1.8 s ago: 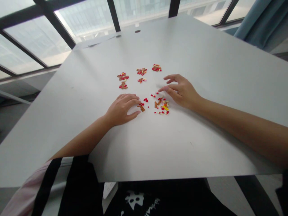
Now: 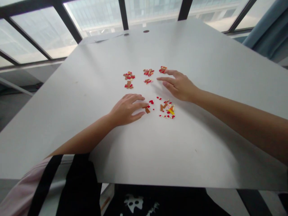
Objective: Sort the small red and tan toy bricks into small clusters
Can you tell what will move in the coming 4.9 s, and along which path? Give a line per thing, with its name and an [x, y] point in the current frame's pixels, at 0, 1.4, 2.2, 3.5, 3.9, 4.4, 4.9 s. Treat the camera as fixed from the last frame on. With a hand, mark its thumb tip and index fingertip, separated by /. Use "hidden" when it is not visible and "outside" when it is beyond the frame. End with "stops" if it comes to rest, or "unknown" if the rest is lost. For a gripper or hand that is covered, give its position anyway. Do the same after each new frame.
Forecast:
small tan brick: [167, 101] [168, 102] [171, 92] hidden [149, 80] hidden hidden
right hand: [163, 83]/[156, 79] [172, 96]/[171, 100] [173, 95]/[171, 95] unknown

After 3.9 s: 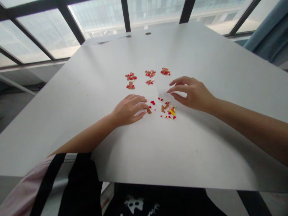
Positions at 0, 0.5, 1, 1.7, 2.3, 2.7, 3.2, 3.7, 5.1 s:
tiny white brick: hidden hidden hidden [168, 105] [166, 94] [153, 85] [153, 83] hidden hidden
right hand: [171, 94]/[167, 96] [178, 105]/[170, 108] [176, 103]/[170, 106] [176, 103]/[168, 105] [177, 97]/[166, 95] [160, 87]/[152, 85] [165, 82]/[154, 82] [187, 96]/[174, 106] [175, 104]/[173, 106]

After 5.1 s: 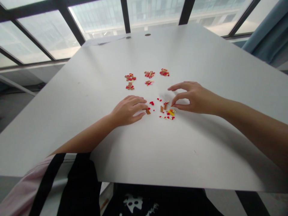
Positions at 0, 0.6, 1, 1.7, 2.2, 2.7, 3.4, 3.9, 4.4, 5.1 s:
tiny pale brick: [171, 106] [155, 88] [153, 84] [153, 82] [153, 82] [153, 82] [153, 82] hidden hidden hidden
tiny red brick: hidden hidden hidden hidden [174, 110] [173, 111] [167, 96] [152, 83] stops
right hand: [173, 104]/[171, 107] [157, 88]/[156, 88] [154, 85]/[154, 85] [155, 85]/[154, 85] [174, 106]/[172, 108] [175, 109]/[171, 112] [168, 95]/[167, 96] [153, 83]/[151, 84] [156, 83]/[150, 84] [170, 96]/[167, 99]

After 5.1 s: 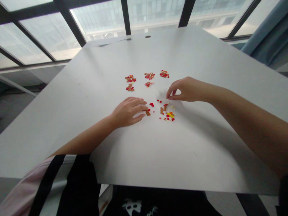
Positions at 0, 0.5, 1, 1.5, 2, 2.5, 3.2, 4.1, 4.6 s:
left hand: [144, 114]/[147, 110] [143, 113]/[146, 110] [143, 113]/[146, 110] [143, 113]/[146, 110] [143, 113]/[146, 110] [143, 113]/[146, 110] [144, 113]/[147, 110] [143, 113]/[144, 110] [140, 106]/[140, 108]
right hand: [169, 98]/[167, 101] [166, 104]/[166, 106] [167, 104]/[166, 104] [168, 108]/[167, 110] [171, 109]/[170, 110] [171, 106]/[170, 108] [168, 111]/[167, 112] [168, 109]/[166, 110] [167, 108]/[168, 109]

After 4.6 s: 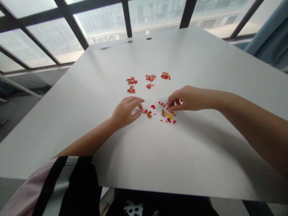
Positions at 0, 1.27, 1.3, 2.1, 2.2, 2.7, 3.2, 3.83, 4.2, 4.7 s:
left hand: [141, 108]/[141, 110] [136, 94]/[129, 89] [136, 94]/[129, 89] [136, 93]/[132, 86] [136, 93]/[131, 86] [134, 94]/[129, 87] stops
right hand: [168, 110]/[170, 111] [167, 102]/[167, 105] [167, 102]/[167, 105] [166, 101]/[168, 105] [166, 102]/[167, 105] [166, 102]/[168, 106] [168, 103]/[168, 106] [168, 101]/[169, 104] [167, 103]/[168, 105] [166, 102]/[167, 105]

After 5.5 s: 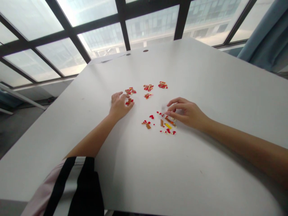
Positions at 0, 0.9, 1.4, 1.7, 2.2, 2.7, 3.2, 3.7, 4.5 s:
left hand: [131, 103]/[129, 98] [127, 103]/[125, 102] [128, 102]/[126, 99] [131, 103]/[132, 96] [130, 102]/[133, 98] [131, 102]/[133, 99] [131, 102]/[133, 97] [132, 103]/[136, 99] [139, 107]/[139, 101]
right hand: [165, 113]/[167, 115] [165, 113]/[168, 115] [166, 112]/[168, 115] [167, 113]/[167, 115] [166, 113]/[168, 115] [166, 113]/[167, 115] [165, 113]/[167, 115] [165, 114]/[166, 116] [167, 121]/[163, 122]

